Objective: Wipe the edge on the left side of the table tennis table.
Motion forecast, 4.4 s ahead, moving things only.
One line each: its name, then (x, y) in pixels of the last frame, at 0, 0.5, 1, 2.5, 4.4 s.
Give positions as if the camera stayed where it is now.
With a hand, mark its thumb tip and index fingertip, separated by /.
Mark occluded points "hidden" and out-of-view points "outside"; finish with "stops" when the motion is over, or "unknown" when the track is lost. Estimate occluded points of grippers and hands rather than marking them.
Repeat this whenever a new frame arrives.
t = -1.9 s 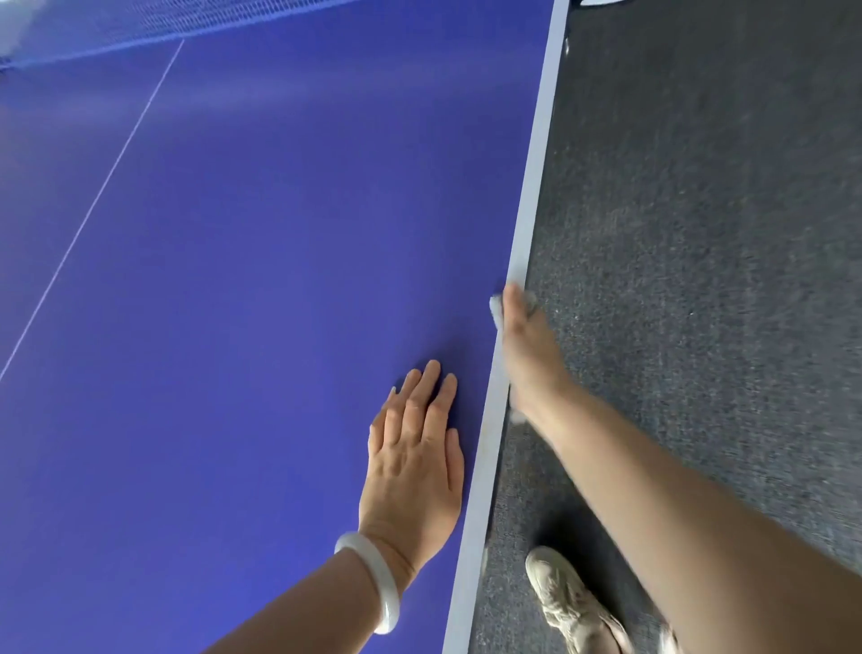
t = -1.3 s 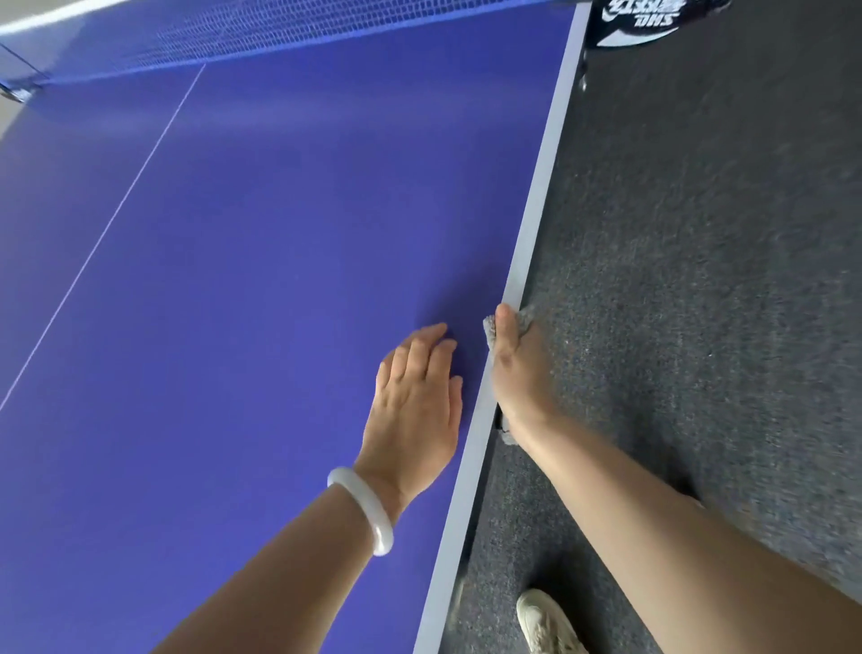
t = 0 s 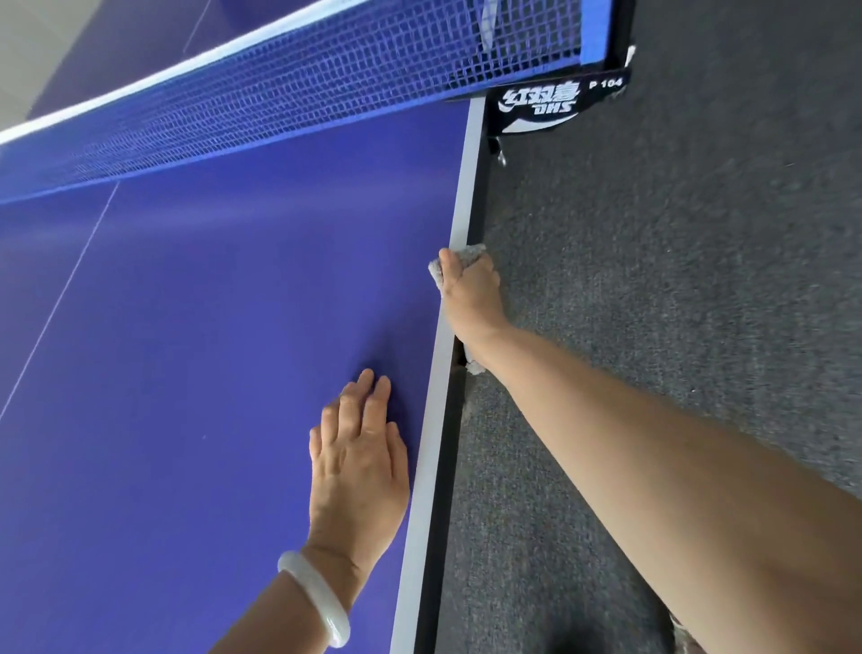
small grey cleaning cloth: (463, 259) (467, 214) (476, 159) (471, 276) outside
left hand: (379, 425)/(379, 388) (412, 302)/(400, 259) (410, 298)/(401, 259) (403, 300)/(399, 260) (354, 549)/(360, 487)
right hand: (442, 247)/(466, 260) (448, 205)/(461, 220) (460, 158)/(470, 163) (452, 263)/(463, 280) outside/(423, 645)

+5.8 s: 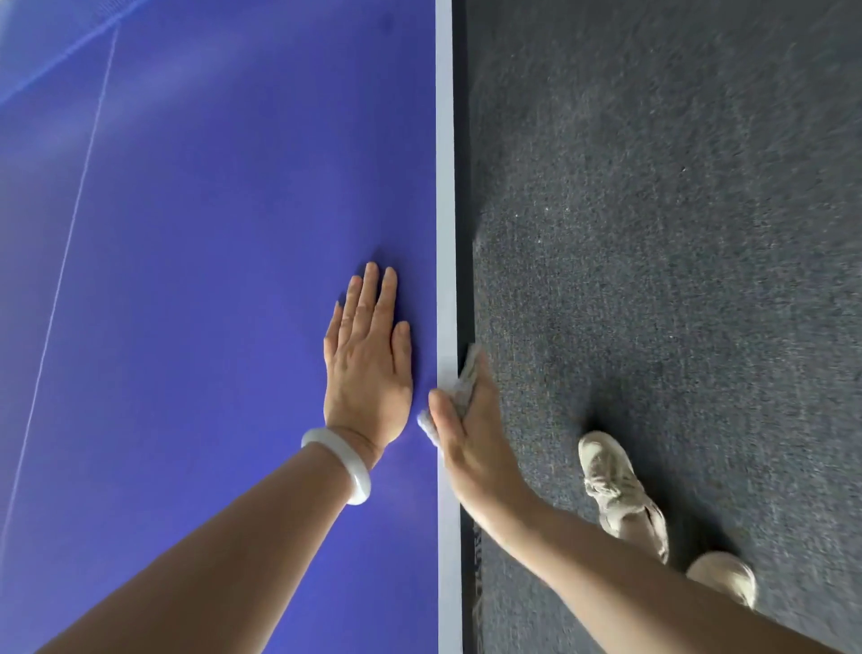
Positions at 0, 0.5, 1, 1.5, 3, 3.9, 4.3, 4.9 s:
small grey cleaning cloth: (459, 392) (463, 453) (465, 558) (464, 464) outside outside outside outside
left hand: (395, 324)/(384, 274) (393, 323)/(383, 274) (391, 321)/(382, 273) (395, 410)/(400, 365) (395, 547)/(390, 490) (408, 567)/(395, 505) (406, 569)/(394, 507) (406, 580)/(395, 518)
right hand: (429, 393)/(467, 343) (430, 453)/(463, 398) (425, 561)/(464, 496) (427, 468)/(454, 445) outside/(451, 626) outside outside outside

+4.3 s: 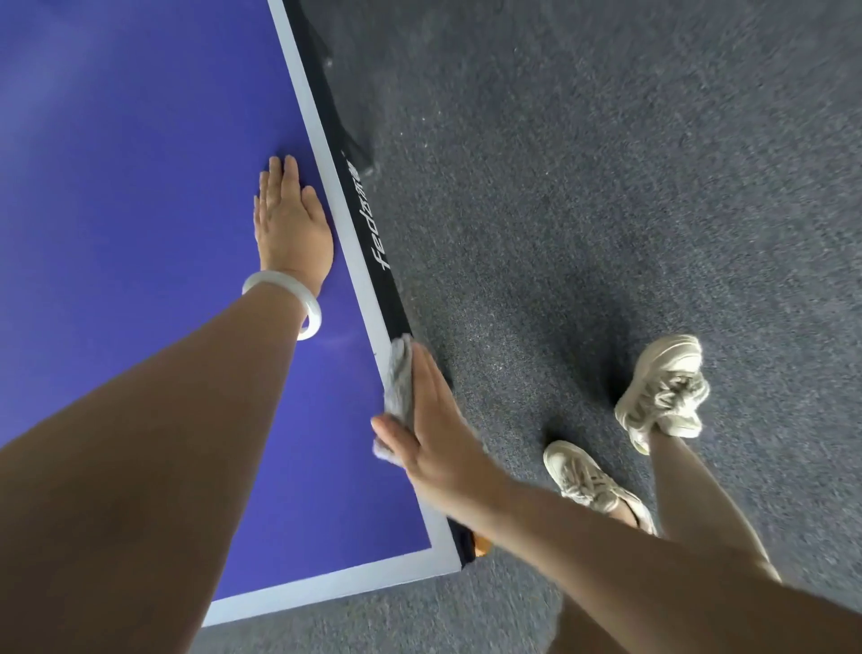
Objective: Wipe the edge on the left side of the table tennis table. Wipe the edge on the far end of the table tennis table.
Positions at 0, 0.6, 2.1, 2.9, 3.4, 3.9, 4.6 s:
small grey cleaning cloth: (397, 396) (398, 326) outside outside outside outside outside
left hand: (299, 188)/(280, 157) (300, 193)/(282, 161) outside outside outside outside outside
right hand: (372, 411)/(405, 341) (387, 335)/(379, 339) outside outside outside outside outside

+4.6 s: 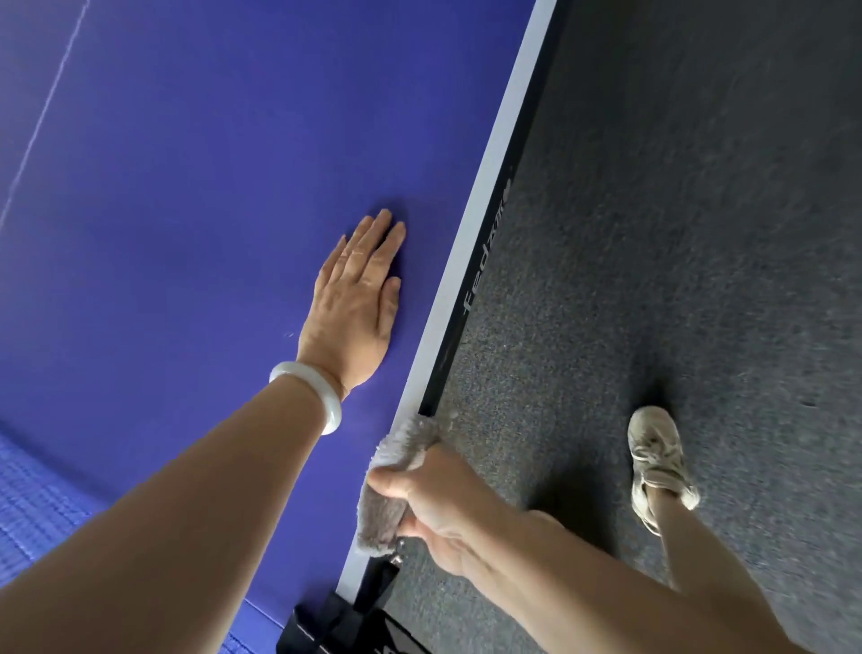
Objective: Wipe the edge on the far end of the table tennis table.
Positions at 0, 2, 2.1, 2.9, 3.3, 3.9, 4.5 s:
small grey cleaning cloth: (389, 472) (434, 360) (462, 271) (474, 246) (533, 67) (516, 99) (505, 143)
left hand: (389, 275)/(395, 227) (388, 277)/(396, 229) (389, 277)/(397, 229) (477, 66)/(480, 18) (474, 65)/(481, 15) (479, 60)/(484, 10) (472, 63)/(480, 15)
right hand: (363, 483)/(379, 458) (405, 344)/(448, 320) (447, 240)/(482, 238) (505, 178)/(509, 191) (559, 40)/(562, 51) (557, 89)/(525, 104) (537, 108)/(503, 124)

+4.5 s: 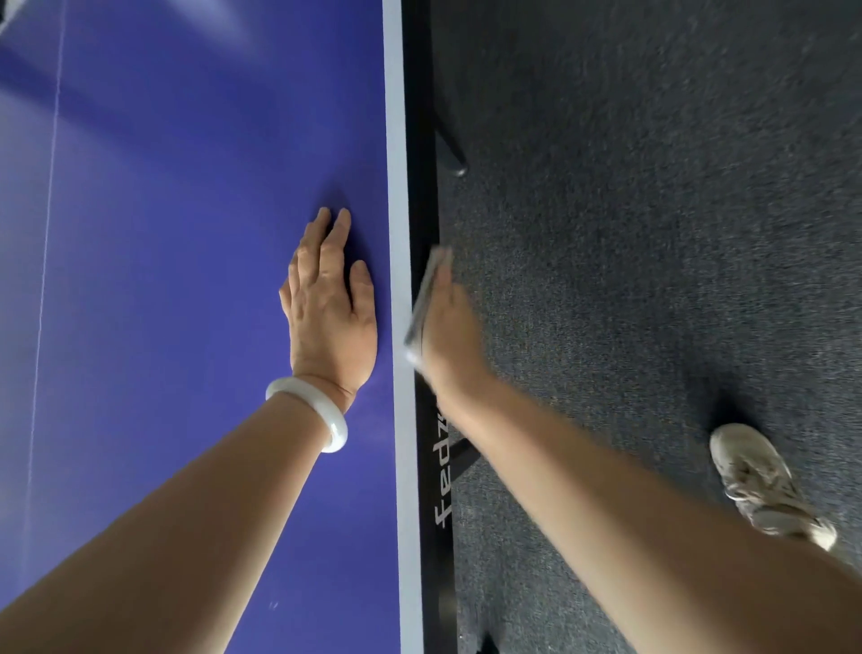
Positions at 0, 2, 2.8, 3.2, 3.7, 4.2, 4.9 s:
small grey cleaning cloth: (423, 307) (419, 618) (421, 399) (417, 386) (401, 164) (405, 211) (419, 165)
left hand: (351, 264)/(341, 214) (347, 513)/(342, 456) (350, 517)/(349, 454) (354, 246)/(331, 198) (356, 238)/(338, 191) (353, 242)/(340, 194) (335, 216)/(342, 199)
right hand: (439, 267)/(415, 285) (411, 570)/(401, 581) (393, 414)/(428, 370) (408, 334)/(436, 307) (409, 137)/(441, 126) (388, 163)/(446, 147) (384, 171)/(438, 149)

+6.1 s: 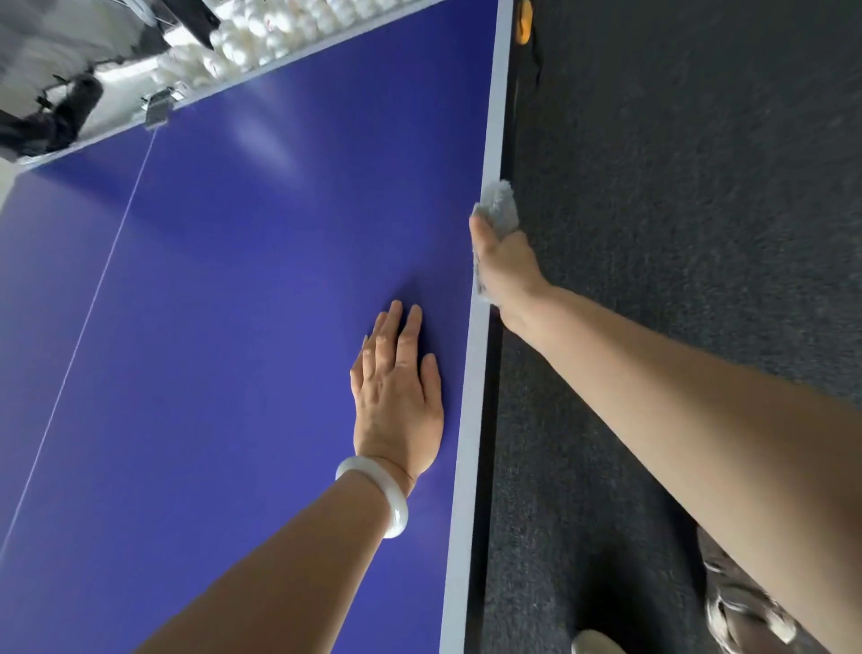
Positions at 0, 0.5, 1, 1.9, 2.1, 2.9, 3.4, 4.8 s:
small grey cleaning cloth: (494, 216) (493, 234) (491, 218) (494, 137) (500, 95) (503, 94) outside (507, 52)
left hand: (422, 356)/(410, 308) (424, 357)/(411, 310) (431, 231)/(432, 199) (433, 164)/(416, 132) (433, 162)/(415, 131) (463, 93)/(449, 64) (466, 84)/(454, 59) (465, 92)/(452, 63)
right hand: (475, 213)/(496, 232) (462, 234)/(490, 239) (464, 215)/(506, 222) (471, 154)/(523, 126) (469, 97)/(509, 107) (476, 90)/(505, 106) outside (484, 58)/(519, 60)

